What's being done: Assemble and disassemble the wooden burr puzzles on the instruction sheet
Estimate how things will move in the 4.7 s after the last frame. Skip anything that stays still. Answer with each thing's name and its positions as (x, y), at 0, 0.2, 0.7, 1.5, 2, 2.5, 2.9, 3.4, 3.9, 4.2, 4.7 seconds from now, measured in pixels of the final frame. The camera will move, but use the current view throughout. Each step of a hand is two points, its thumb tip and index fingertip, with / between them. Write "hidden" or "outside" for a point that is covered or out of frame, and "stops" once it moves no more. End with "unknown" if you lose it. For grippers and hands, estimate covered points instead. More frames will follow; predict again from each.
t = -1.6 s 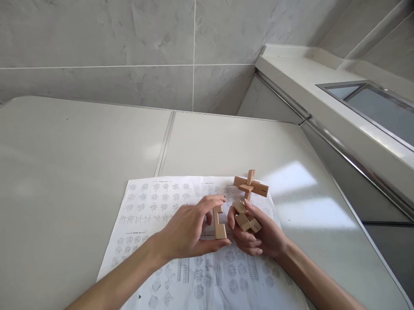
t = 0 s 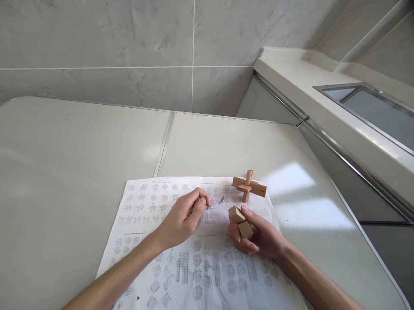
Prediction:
wooden burr puzzle of notched blocks: (204, 210) (201, 212) (197, 208) (195, 205) (200, 205) (209, 215) (210, 206) (217, 200) (221, 205) (222, 207) (223, 213)
notched wooden puzzle bar: (236, 215) (233, 217) (227, 218) (217, 213) (212, 217) (210, 225) (215, 216) (220, 210) (219, 214) (218, 216) (217, 213)
wooden puzzle bar marked Z: (245, 229) (241, 232) (234, 241) (240, 227) (241, 227) (239, 228) (246, 219) (250, 212) (250, 213) stops
left hand: (206, 198)/(209, 212) (224, 220)/(221, 213) (218, 210)/(214, 212) (216, 201)/(213, 206) (200, 187)/(208, 194) (208, 195)/(216, 213) (219, 232)/(224, 202) (218, 223)/(222, 190) (228, 231)/(232, 202) (228, 225)/(235, 208) (225, 224)/(225, 220)
right hand: (239, 204)/(237, 242) (237, 207)/(235, 244) (225, 267)/(233, 261) (221, 224)/(214, 230) (220, 223)/(215, 234) (218, 226)/(213, 231) (226, 214)/(221, 223) (231, 208)/(226, 217) (230, 209)/(228, 221) (230, 210)/(227, 225) (229, 211)/(224, 220)

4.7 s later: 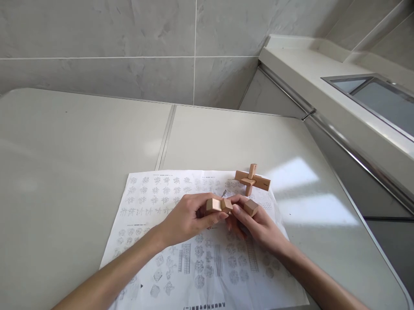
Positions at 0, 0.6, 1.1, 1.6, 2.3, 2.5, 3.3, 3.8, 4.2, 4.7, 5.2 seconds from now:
wooden burr puzzle of notched blocks: (224, 206) (220, 204) (221, 212) (219, 217) (217, 205) (217, 205) (213, 199) (213, 200) (212, 200) (216, 208) (219, 211)
notched wooden puzzle bar: (219, 206) (219, 204) (219, 209) (221, 209) (218, 198) (217, 197) (213, 193) (213, 193) (212, 193) (217, 201) (220, 204)
wooden puzzle bar marked Z: (250, 208) (247, 209) (248, 208) (249, 206) (246, 203) (242, 204) (230, 212) (229, 207) (227, 207) (225, 210) (232, 216)
left hand: (227, 216)/(227, 213) (224, 209)/(229, 196) (224, 214)/(232, 204) (232, 240)/(233, 204) (232, 229)/(223, 191) (232, 228)/(222, 190) (228, 222)/(219, 186) (228, 220)/(217, 187) (228, 220)/(217, 186) (230, 229)/(224, 191) (229, 233)/(228, 193)
right hand: (231, 204)/(226, 213) (228, 207)/(225, 216) (230, 207)/(229, 220) (232, 203)/(232, 217) (244, 198)/(232, 204) (242, 197)/(241, 215) (231, 211)/(236, 224) (233, 207)/(232, 222) (230, 206)/(228, 218) (228, 207)/(227, 219) (230, 211)/(224, 217)

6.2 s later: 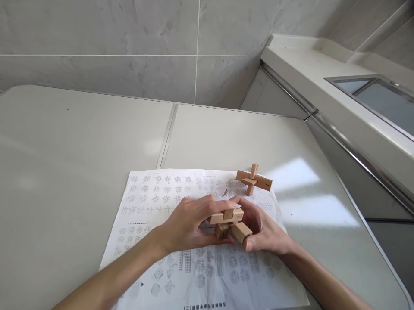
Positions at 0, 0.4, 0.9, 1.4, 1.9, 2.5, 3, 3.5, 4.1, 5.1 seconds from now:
left hand: (235, 242)/(235, 210) (234, 240)/(234, 212) (235, 242)/(236, 208) (237, 242)/(234, 210) (238, 243)/(234, 213) (238, 247)/(238, 207) (226, 224)/(236, 213) (224, 221)/(236, 210) (230, 236)/(237, 206) (234, 241)/(237, 208)
right hand: (245, 253)/(229, 217) (242, 255)/(228, 214) (237, 254)/(228, 214) (234, 249)/(227, 214) (234, 254)/(228, 217) (232, 247)/(226, 214) (228, 245)/(226, 212) (228, 244)/(225, 212) (232, 242)/(224, 213) (237, 233)/(227, 216)

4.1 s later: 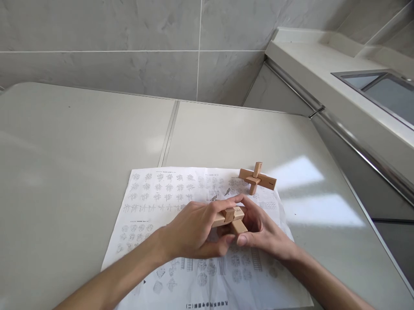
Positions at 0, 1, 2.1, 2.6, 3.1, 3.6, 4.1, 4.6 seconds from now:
wooden burr puzzle of notched blocks: (229, 220) (229, 222) (231, 224) (230, 224) (230, 224) (232, 231) (230, 226) (248, 185)
notched wooden puzzle bar: (228, 216) (227, 216) (230, 221) (228, 218) (229, 217) (230, 226) (229, 223) hidden
wooden puzzle bar marked Z: (239, 227) (240, 226) (235, 232) (235, 231) (232, 228) (234, 237) (234, 231) hidden
left hand: (233, 235)/(241, 205) (237, 240)/(240, 207) (237, 231)/(238, 206) (242, 249)/(243, 207) (242, 248)/(243, 210) (241, 251)/(243, 215) (240, 247)/(242, 207) (232, 218)/(228, 184)
right hand: (236, 241)/(226, 211) (240, 232)/(230, 214) (238, 242)/(225, 218) (241, 213)/(223, 215) (235, 225)/(239, 231) (237, 230)/(247, 247) (236, 221)/(247, 251) (254, 192)/(253, 217)

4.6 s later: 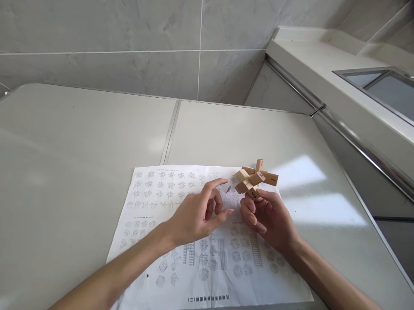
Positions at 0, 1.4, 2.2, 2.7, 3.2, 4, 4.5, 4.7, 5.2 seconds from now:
wooden burr puzzle of notched blocks: (248, 182) (238, 186) (238, 178) stops
left hand: (232, 214)/(228, 181) (224, 205)/(228, 196) (223, 204)/(228, 196) (222, 199)/(211, 191) (180, 167)/(156, 181) (155, 144)/(140, 172) (166, 162)/(137, 172) (165, 165)/(138, 173) (165, 167)/(138, 173)
right hand: (254, 189)/(253, 212) (242, 191)/(240, 212) (243, 193)/(235, 194) (237, 205)/(246, 216) (241, 214)/(260, 222) (245, 244)/(261, 217) (247, 249)/(260, 218) (247, 249)/(260, 217) (254, 258)/(262, 219)

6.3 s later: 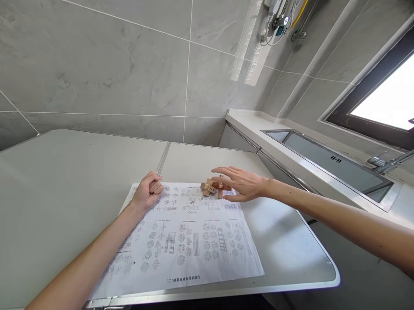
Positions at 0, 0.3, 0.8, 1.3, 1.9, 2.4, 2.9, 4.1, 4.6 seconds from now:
flat-slat wooden cross puzzle: (221, 186) (221, 186) (222, 188) (220, 190) (207, 189) (186, 191) (179, 205) (186, 186) (183, 184)
left hand: (163, 179)/(144, 184) (164, 179)/(145, 185) (165, 181)/(148, 185) (168, 183)/(149, 187) (173, 186)/(155, 191) (170, 176)/(178, 179) (170, 180)/(184, 186) (180, 177)/(188, 180) (176, 174)/(189, 173)
right hand: (224, 195)/(212, 183) (227, 196)/(213, 185) (224, 192)/(218, 186) (221, 190)/(216, 189) (206, 191)/(203, 188) (189, 194)/(180, 192) (175, 195)/(170, 205) (191, 190)/(191, 191) (185, 193)/(186, 188)

